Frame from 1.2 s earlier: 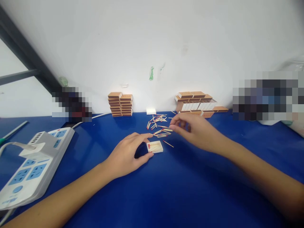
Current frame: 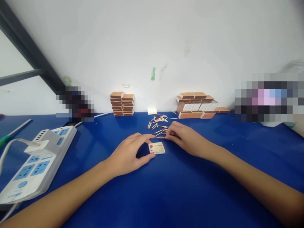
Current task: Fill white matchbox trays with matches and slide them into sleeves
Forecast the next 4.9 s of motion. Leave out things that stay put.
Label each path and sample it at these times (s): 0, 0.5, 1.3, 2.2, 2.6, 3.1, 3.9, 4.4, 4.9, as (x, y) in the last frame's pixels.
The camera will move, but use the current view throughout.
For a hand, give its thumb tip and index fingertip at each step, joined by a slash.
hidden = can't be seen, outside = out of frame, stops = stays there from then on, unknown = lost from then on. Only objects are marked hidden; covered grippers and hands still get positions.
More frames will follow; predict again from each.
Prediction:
small bunch of matches: (163, 137) (156, 146) hidden hidden hidden hidden hidden hidden hidden
small bunch of matches: hidden hidden (165, 130) (166, 132) (167, 134) (157, 150) hidden hidden hidden
right hand: (166, 135)/(170, 139) (161, 143)/(164, 146) (165, 137)/(168, 141) (167, 131)/(170, 133) (170, 132)/(172, 134) (165, 136)/(167, 137) (163, 147)/(165, 150) (161, 143)/(164, 147) (165, 133)/(170, 136)

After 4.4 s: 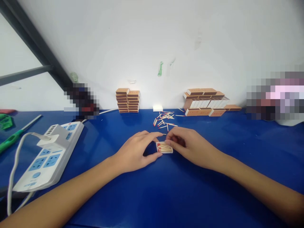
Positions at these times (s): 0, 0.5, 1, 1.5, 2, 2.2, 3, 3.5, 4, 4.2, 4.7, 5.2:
red-tipped match: (172, 125) (172, 125) (172, 125) (172, 125) (172, 125) (172, 125) (172, 125) (179, 125) (163, 142) (164, 144) (165, 145) hidden
right hand: (167, 139)/(170, 144) (172, 129)/(176, 133) (175, 131)/(178, 133) (166, 145)/(169, 148) (167, 146)/(172, 149) (165, 148)/(172, 151) (168, 143)/(167, 146) (180, 125)/(182, 126) (166, 143)/(167, 146) (167, 142)/(169, 146) (167, 143)/(168, 146) (171, 124)/(172, 124)

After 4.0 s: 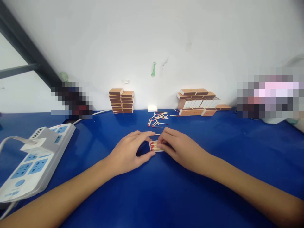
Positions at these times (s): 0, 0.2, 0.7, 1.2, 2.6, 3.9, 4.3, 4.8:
red-tipped match: (158, 127) (158, 127) (158, 127) (158, 127) (158, 127) (158, 127) (157, 129) (156, 140)
right hand: (160, 144)/(161, 147) (161, 143)/(163, 147) (161, 144)/(162, 147) (165, 125)/(167, 125) (159, 141)/(158, 143) (161, 128)/(162, 127) (160, 127)/(161, 128) (160, 136)/(162, 140)

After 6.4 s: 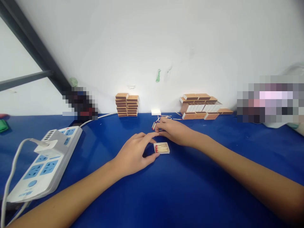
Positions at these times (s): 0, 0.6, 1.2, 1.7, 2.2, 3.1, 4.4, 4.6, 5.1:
white matchbox tray: (161, 148) (162, 147) (159, 143) (160, 145) (162, 145) (161, 139) (160, 136) (161, 135) hidden
brown matchbox sleeve: (226, 111) (226, 111) (226, 111) (226, 111) (227, 109) (243, 84) (173, 131) (174, 130) (162, 140)
left hand: (158, 153)/(161, 135) (158, 153)/(161, 135) (156, 148)/(158, 131) (156, 150)/(158, 135) (157, 151)/(159, 136) (157, 146)/(158, 134) (158, 143)/(155, 129) (158, 143)/(156, 130) (162, 150)/(156, 129)
right hand: (158, 132)/(156, 134) (170, 129)/(167, 133) (168, 130)/(166, 133) (232, 107)/(231, 112) (225, 109)/(228, 112) (245, 85)/(241, 92) (172, 126)/(164, 135) (173, 125)/(165, 137) (177, 132)/(164, 124)

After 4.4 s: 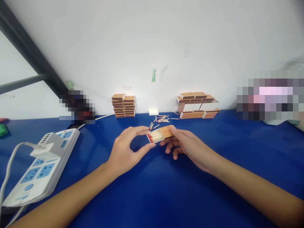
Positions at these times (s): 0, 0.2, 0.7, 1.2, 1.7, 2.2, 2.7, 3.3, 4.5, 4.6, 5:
brown matchbox sleeve: (168, 131) (168, 130) (155, 141) (133, 104) (127, 94) (132, 95) stops
white matchbox tray: (153, 112) (153, 112) (153, 112) (153, 112) (153, 112) (153, 112) (153, 112) (153, 111) (162, 149) stops
small bunch of matches: hidden hidden hidden (165, 118) (165, 118) (165, 118) (165, 118) (165, 118) (161, 123) (161, 126) (164, 134)
left hand: (154, 144)/(150, 130) (154, 144)/(151, 131) (158, 151)/(151, 130) (131, 112)/(129, 100) (128, 97)/(128, 91) (128, 97)/(131, 96) (142, 104)/(142, 95) (151, 113)/(150, 114) (161, 158)/(163, 143) (162, 158)/(164, 143) (161, 157)/(162, 134)
right hand: (167, 126)/(160, 136) (168, 126)/(162, 137) (172, 133)/(160, 124) (167, 133)/(162, 133) (164, 138)/(162, 143) (163, 140)/(162, 145) (163, 141)/(162, 145) (175, 128)/(173, 131) (162, 123)/(165, 125) (164, 126)/(168, 127) (166, 136)/(169, 139)

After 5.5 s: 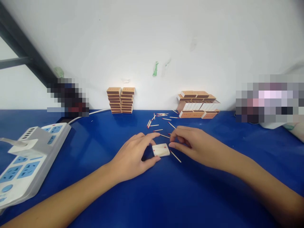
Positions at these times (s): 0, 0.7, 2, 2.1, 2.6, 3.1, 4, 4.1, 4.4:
white matchbox tray: (161, 150) (161, 150) (163, 155) (163, 154) (167, 157) (167, 157) (162, 146) (162, 144) (161, 142)
small bunch of matches: (166, 137) (162, 151) hidden hidden hidden hidden hidden hidden (161, 141)
left hand: (159, 157)/(163, 135) (159, 156)/(165, 136) (164, 162)/(169, 139) (165, 163)/(169, 139) (163, 163)/(170, 140) (163, 163)/(170, 140) (158, 153)/(160, 128) (157, 151)/(159, 127) (157, 148)/(156, 126)
right hand: (170, 145)/(175, 147) (166, 149)/(168, 152) (170, 155)/(168, 156) (172, 155)/(169, 156) (176, 156)/(171, 156) (172, 158)/(170, 158) (169, 142)/(160, 136) (170, 137)/(164, 133) (164, 135)/(163, 136)

